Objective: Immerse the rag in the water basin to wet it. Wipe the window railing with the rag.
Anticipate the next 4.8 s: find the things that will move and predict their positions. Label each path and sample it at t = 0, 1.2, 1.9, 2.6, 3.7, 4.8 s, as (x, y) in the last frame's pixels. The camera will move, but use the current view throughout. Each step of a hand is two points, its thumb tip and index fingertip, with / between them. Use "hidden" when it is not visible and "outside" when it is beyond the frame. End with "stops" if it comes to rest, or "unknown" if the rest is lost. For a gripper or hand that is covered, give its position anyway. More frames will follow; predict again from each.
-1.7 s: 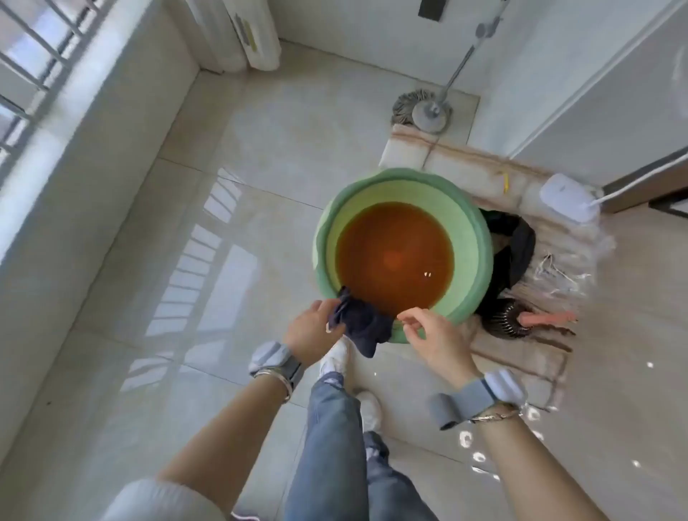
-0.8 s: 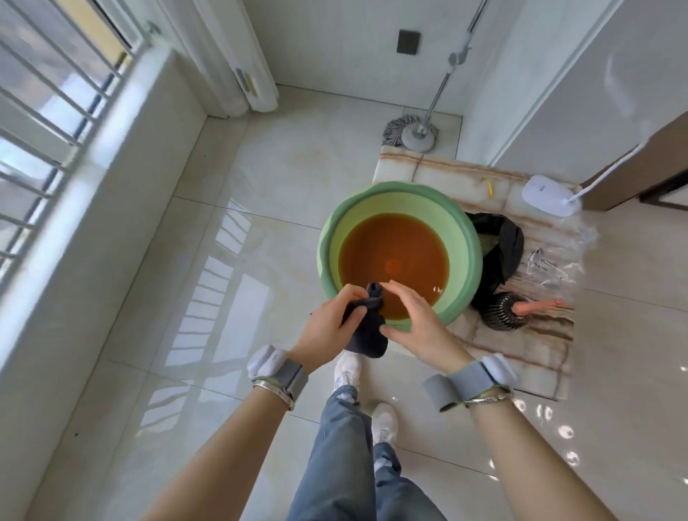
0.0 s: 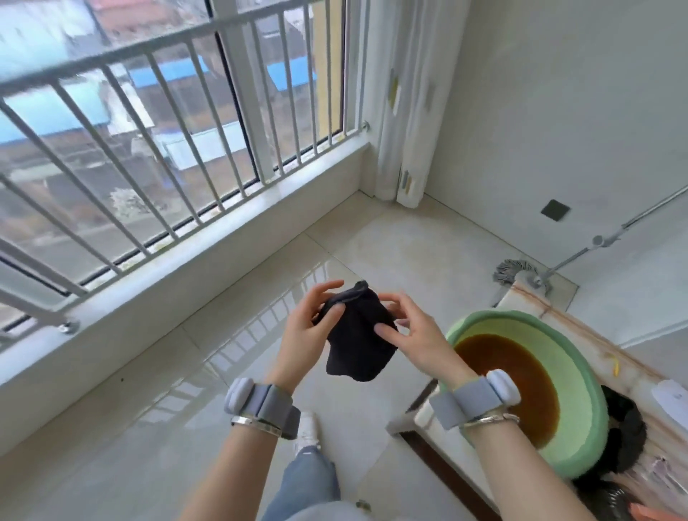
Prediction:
dark cloth rag: (357, 333) (345, 45) (361, 1) outside outside outside
left hand: (342, 305)/(346, 285) (335, 33)/(330, 29) outside outside outside outside
right hand: (374, 326)/(373, 302) (357, 33)/(354, 37) outside outside outside outside

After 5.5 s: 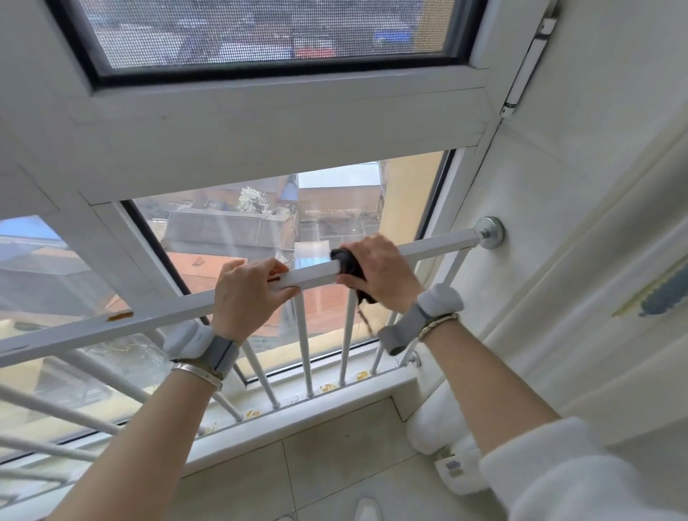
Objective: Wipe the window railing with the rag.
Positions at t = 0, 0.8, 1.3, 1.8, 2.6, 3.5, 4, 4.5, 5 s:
dark cloth rag: (349, 266) (247, 284) (310, 271) (216, 291) (172, 296) (25, 335) (146, 315) outside outside
left hand: (300, 284)/(285, 268) (217, 307)/(207, 288) (215, 302)/(206, 281) (192, 311)/(193, 269) (42, 350)/(45, 330) (18, 351)/(17, 331) (6, 365)/(4, 321) outside outside
right hand: (335, 278)/(346, 250) (242, 295)/(256, 272) (305, 274)/(319, 260) (225, 304)/(226, 276) (167, 304)/(189, 295) (20, 350)/(46, 316) (141, 290)/(165, 292) outside/(1, 338) outside

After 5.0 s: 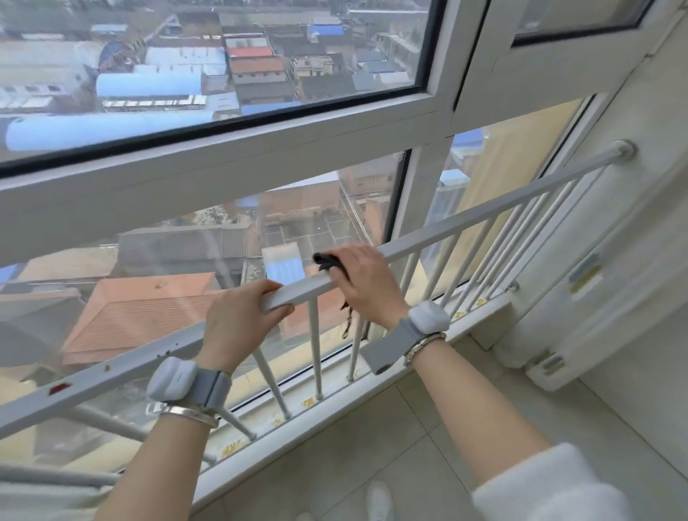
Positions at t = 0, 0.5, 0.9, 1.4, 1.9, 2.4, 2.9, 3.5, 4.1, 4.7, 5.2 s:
dark cloth rag: (329, 263) (276, 282) (340, 254) (344, 270) (239, 303) (52, 392) (72, 372) outside outside outside outside
left hand: (294, 301)/(285, 287) (291, 296)/(282, 287) (292, 299)/(283, 281) (223, 334)/(210, 317) (92, 368)/(93, 348) outside outside (76, 396)/(69, 366) outside outside outside
right hand: (334, 264)/(330, 255) (282, 288)/(277, 278) (346, 253)/(344, 253) (353, 256)/(344, 253) (242, 296)/(250, 293) (42, 400)/(68, 363) (57, 383)/(92, 357) (122, 380)/(134, 348) (72, 416)/(91, 366) outside outside

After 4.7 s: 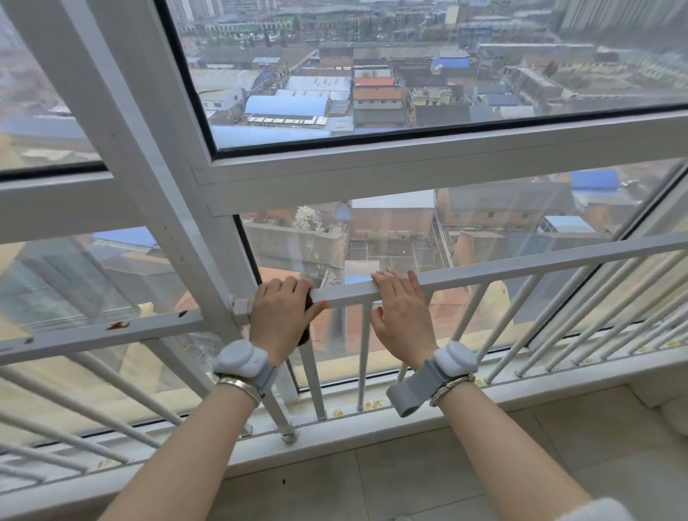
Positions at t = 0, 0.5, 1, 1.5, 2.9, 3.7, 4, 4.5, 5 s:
dark cloth rag: (306, 315) (290, 314) (320, 284) (287, 305) (333, 294) (100, 316) (49, 255) (22, 105) (130, 210)
left hand: (325, 299)/(305, 295) (301, 308)/(293, 286) (307, 269)/(313, 239) (223, 325)/(225, 320) (227, 326)/(203, 281) (88, 329)/(94, 302) (87, 287)/(97, 258) (85, 171)/(65, 87) (71, 211)/(86, 117)
right hand: (377, 305)/(374, 280) (372, 305)/(373, 277) (330, 280)/(318, 258) (279, 322)/(286, 286) (334, 309)/(336, 281) (103, 328)/(100, 305) (58, 259)/(41, 232) (27, 116)/(4, 58) (124, 219)/(127, 191)

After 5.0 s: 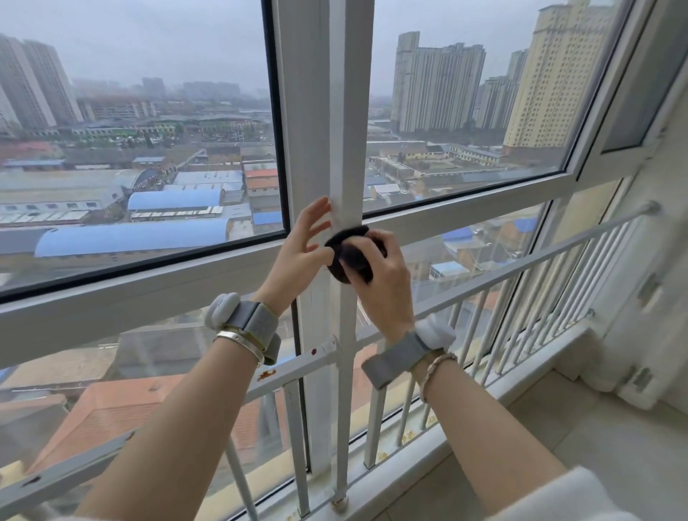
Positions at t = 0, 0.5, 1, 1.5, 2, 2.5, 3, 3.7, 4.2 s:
dark cloth rag: (349, 255) (347, 309) (349, 300) (350, 314) (303, 198) (321, 273) (325, 322) (331, 336) (377, 347)
left hand: (336, 256)/(333, 201) (328, 277)/(334, 261) (320, 297)/(335, 290) (329, 304)/(324, 300) (301, 190)/(281, 171) (324, 271)/(323, 258) (328, 326)/(325, 315) (330, 358)/(334, 345) (363, 338)/(372, 329)
right hand: (342, 262)/(349, 242) (331, 316)/(356, 301) (334, 304)/(356, 287) (340, 324)/(357, 303) (353, 235)/(367, 215) (348, 228)/(360, 209) (342, 268)/(357, 241) (357, 312)/(357, 290) (380, 356)/(384, 332)

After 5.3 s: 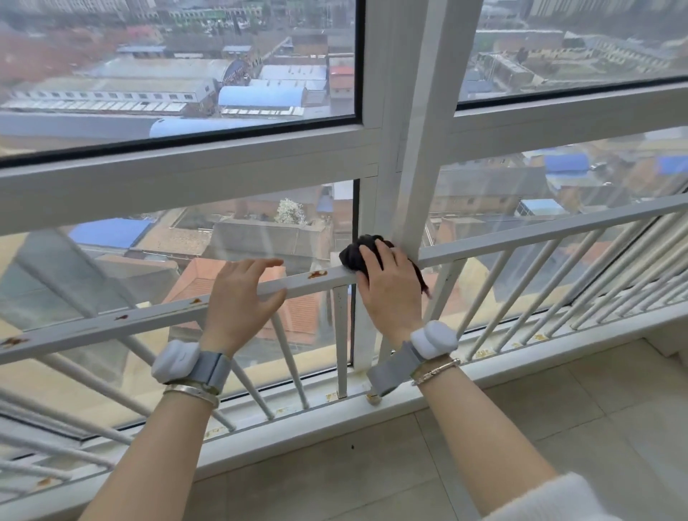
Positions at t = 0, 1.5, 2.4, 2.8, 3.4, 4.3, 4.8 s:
dark cloth rag: (368, 254) (334, 268) (319, 279) (245, 288) (210, 315) outside (39, 353)
left hand: (285, 286)/(280, 265) (195, 317)/(187, 304) (149, 326)/(143, 308) (140, 328)/(145, 309) (82, 342)/(83, 313) outside outside
right hand: (365, 269)/(369, 251) (337, 264)/(347, 261) (312, 266)/(324, 265) (235, 278)/(257, 282) (209, 285)/(225, 296) outside (32, 365)/(42, 320)

